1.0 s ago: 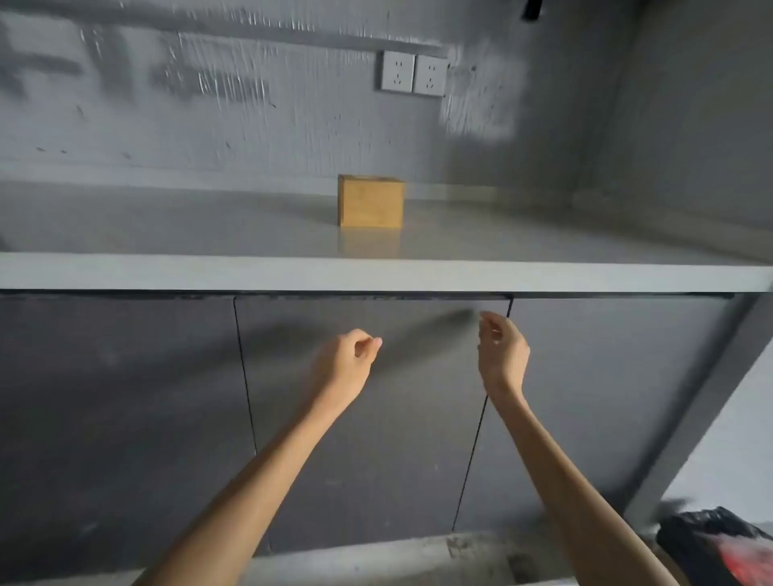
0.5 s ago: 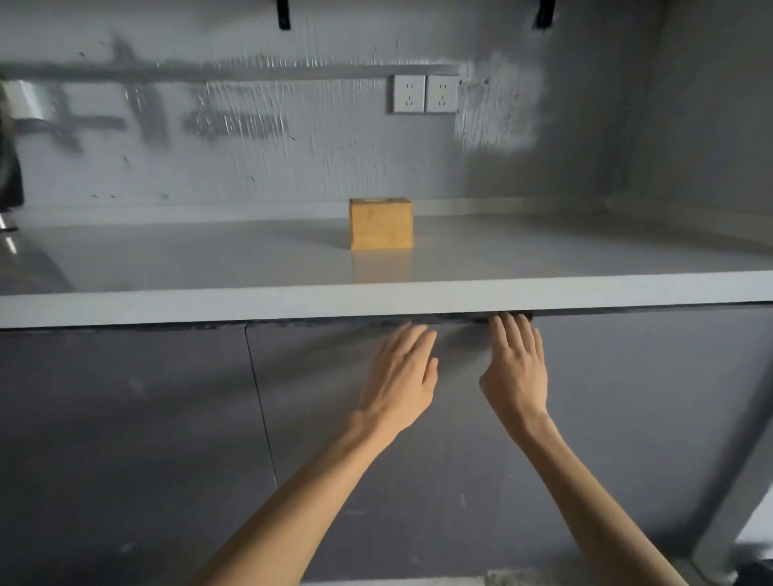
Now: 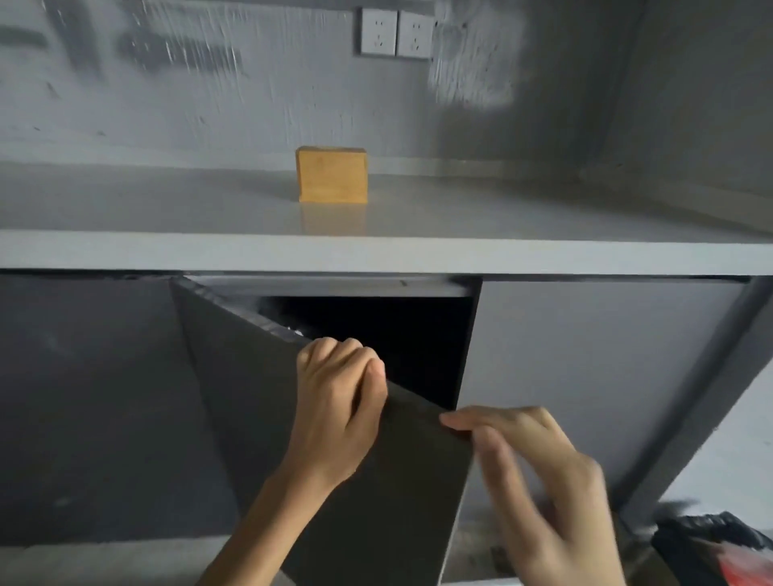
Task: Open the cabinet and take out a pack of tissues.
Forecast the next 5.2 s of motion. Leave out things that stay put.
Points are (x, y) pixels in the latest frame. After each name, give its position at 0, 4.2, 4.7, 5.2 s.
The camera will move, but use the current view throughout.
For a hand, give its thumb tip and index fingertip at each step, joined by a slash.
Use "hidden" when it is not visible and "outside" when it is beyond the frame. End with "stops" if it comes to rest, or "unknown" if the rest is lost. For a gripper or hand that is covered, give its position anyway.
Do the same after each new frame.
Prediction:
grey cabinet door: (338, 453) (249, 453) (272, 478) (325, 471)
clear plastic bag: hidden (251, 309) (269, 317) (343, 344)
white tissue stack: hidden (247, 316) (261, 317) (340, 352)
left hand: (366, 356)/(370, 389) (308, 378)/(294, 412) (315, 369)/(298, 408) (354, 360)/(339, 390)

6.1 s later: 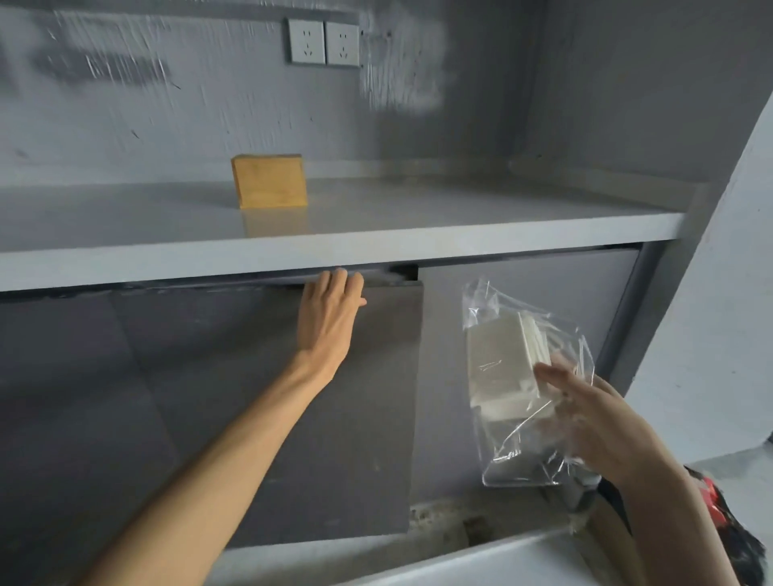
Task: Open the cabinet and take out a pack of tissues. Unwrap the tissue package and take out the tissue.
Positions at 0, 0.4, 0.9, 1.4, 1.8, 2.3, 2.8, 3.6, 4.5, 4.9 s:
grey cabinet door: (290, 411) (261, 393) (261, 393) (261, 393) (261, 393) hidden hidden hidden hidden hidden
clear plastic bag: (525, 387) (387, 337) (337, 241) outside outside outside outside outside outside outside
white tissue stack: (507, 365) (371, 318) (325, 231) outside outside outside outside outside outside outside
left hand: (353, 306)/(346, 297) (346, 302)/(339, 250) (312, 257)/(325, 234) (289, 178)/(316, 164) outside/(235, 16) outside outside outside (202, 0)/outside (202, 8)/(221, 9)
right hand: (534, 372)/(527, 376) (442, 339)/(432, 327) (387, 259)/(373, 247) (310, 123)/(337, 172) outside/(282, 3) outside (298, 2)/outside outside outside outside/(348, 8)

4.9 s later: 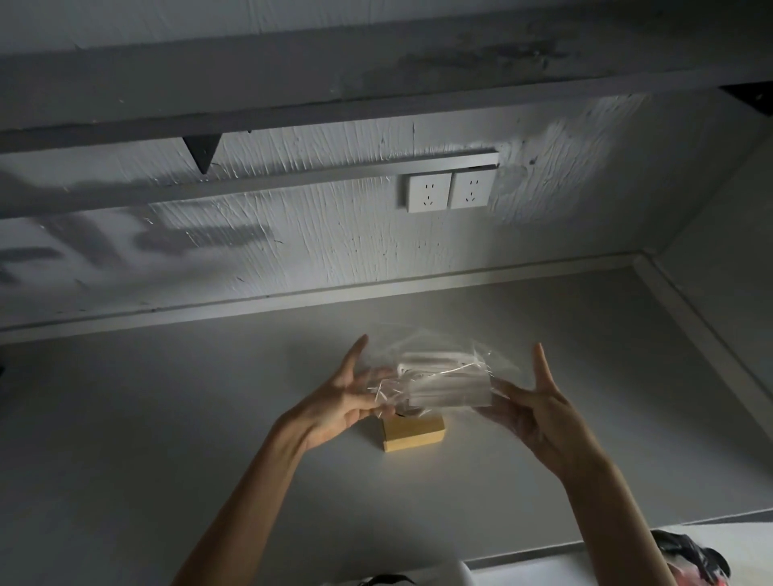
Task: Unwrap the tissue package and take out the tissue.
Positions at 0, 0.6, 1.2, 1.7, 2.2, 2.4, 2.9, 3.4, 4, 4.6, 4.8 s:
clear plastic bag: (437, 375) (422, 369) (425, 397) (437, 393) (415, 395) (417, 389) (421, 397) (403, 444) (397, 414) (378, 380) (362, 378)
white tissue stack: (443, 378) (450, 363) (441, 375) (442, 393) (477, 387) (483, 397) (487, 420) (428, 436) (410, 429) (401, 418) (388, 410)
left hand: (381, 411)/(377, 336) (363, 366)/(389, 369) (431, 386)/(398, 357) (416, 388)/(410, 391) (336, 347)/(346, 365) (364, 395)/(357, 372) (347, 351)/(338, 347) (391, 352)/(397, 359) (407, 336)/(406, 335) (400, 287)/(394, 293) (393, 290)/(385, 294)
right hand: (497, 390)/(522, 339) (472, 411)/(466, 386) (479, 385)/(483, 364) (442, 393)/(429, 388) (493, 399)/(470, 397) (497, 414)/(469, 411) (482, 435)/(466, 434) (441, 458)/(414, 484) (440, 343)/(438, 337) (407, 332)/(422, 336) (398, 315)/(411, 315)

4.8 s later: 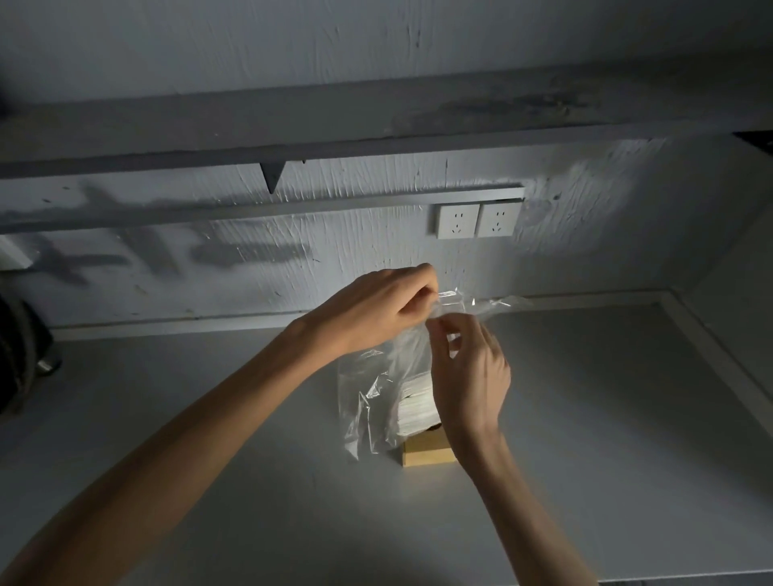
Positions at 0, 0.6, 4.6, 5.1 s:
clear plastic bag: (396, 375) (370, 366) (380, 385) (426, 396)
white tissue stack: (418, 405) (397, 412) hidden (365, 408)
left hand: (428, 296)/(421, 299) (378, 260)/(373, 264) (374, 307)/(376, 297) (336, 301)/(354, 307)
right hand: (430, 320)/(442, 322) (417, 327)/(419, 335) unknown

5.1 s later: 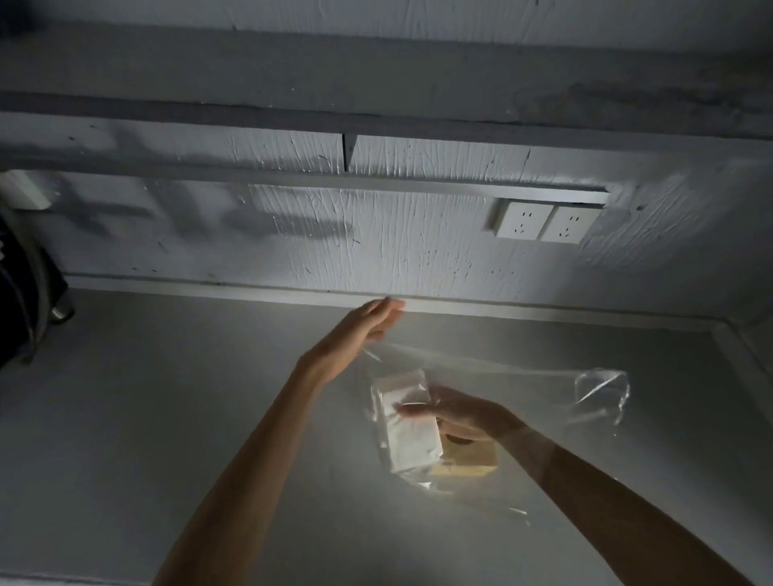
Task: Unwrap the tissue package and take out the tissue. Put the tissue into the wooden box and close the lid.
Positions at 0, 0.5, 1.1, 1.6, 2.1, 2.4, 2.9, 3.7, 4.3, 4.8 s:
clear plastic bag: (483, 423) (500, 421) (396, 409) (346, 393) (369, 389) stops
white tissue stack: (407, 420) (476, 406) (516, 449) (498, 453) (500, 455) (545, 486) (536, 480) stops
left hand: (393, 301)/(408, 307) (396, 379)/(408, 389) (326, 400)/(327, 399) (309, 439)/(313, 443) (381, 479)/(358, 480) (481, 475)/(473, 444) (458, 488)/(455, 455) (477, 430)/(462, 432) (463, 387)/(440, 361) (430, 446)/(435, 426)
right hand: (394, 415)/(393, 408) (487, 386)/(463, 394) (512, 428)/(496, 426) (499, 432)/(484, 428) (505, 438)/(490, 430) (545, 467)/(534, 462) (537, 458)/(557, 444) (466, 487)/(494, 469) (471, 480)/(488, 458) (486, 448)/(480, 465)

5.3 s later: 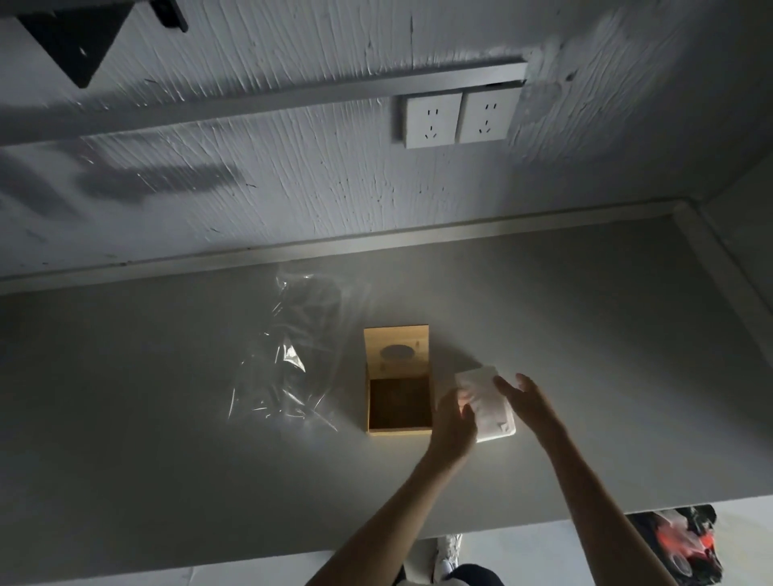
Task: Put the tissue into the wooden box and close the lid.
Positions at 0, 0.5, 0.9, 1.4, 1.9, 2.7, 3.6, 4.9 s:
white tissue stack: (486, 404) (488, 405) (494, 410) (505, 409) (512, 420) (508, 419) (450, 415) (419, 387)
left hand: (468, 404)/(469, 394) (492, 397)/(474, 389) (500, 426)/(492, 396) (519, 442)/(495, 397) (501, 405)/(531, 397) (506, 452)/(483, 388) (441, 365)/(445, 397) (389, 357)/(391, 386)
right hand: (491, 378)/(515, 379) (483, 398)/(484, 404) (497, 417)/(494, 394) (510, 432)/(515, 389) (500, 431)/(531, 384) (509, 445)/(523, 391) (463, 412)/(443, 409) (406, 380)/(405, 391)

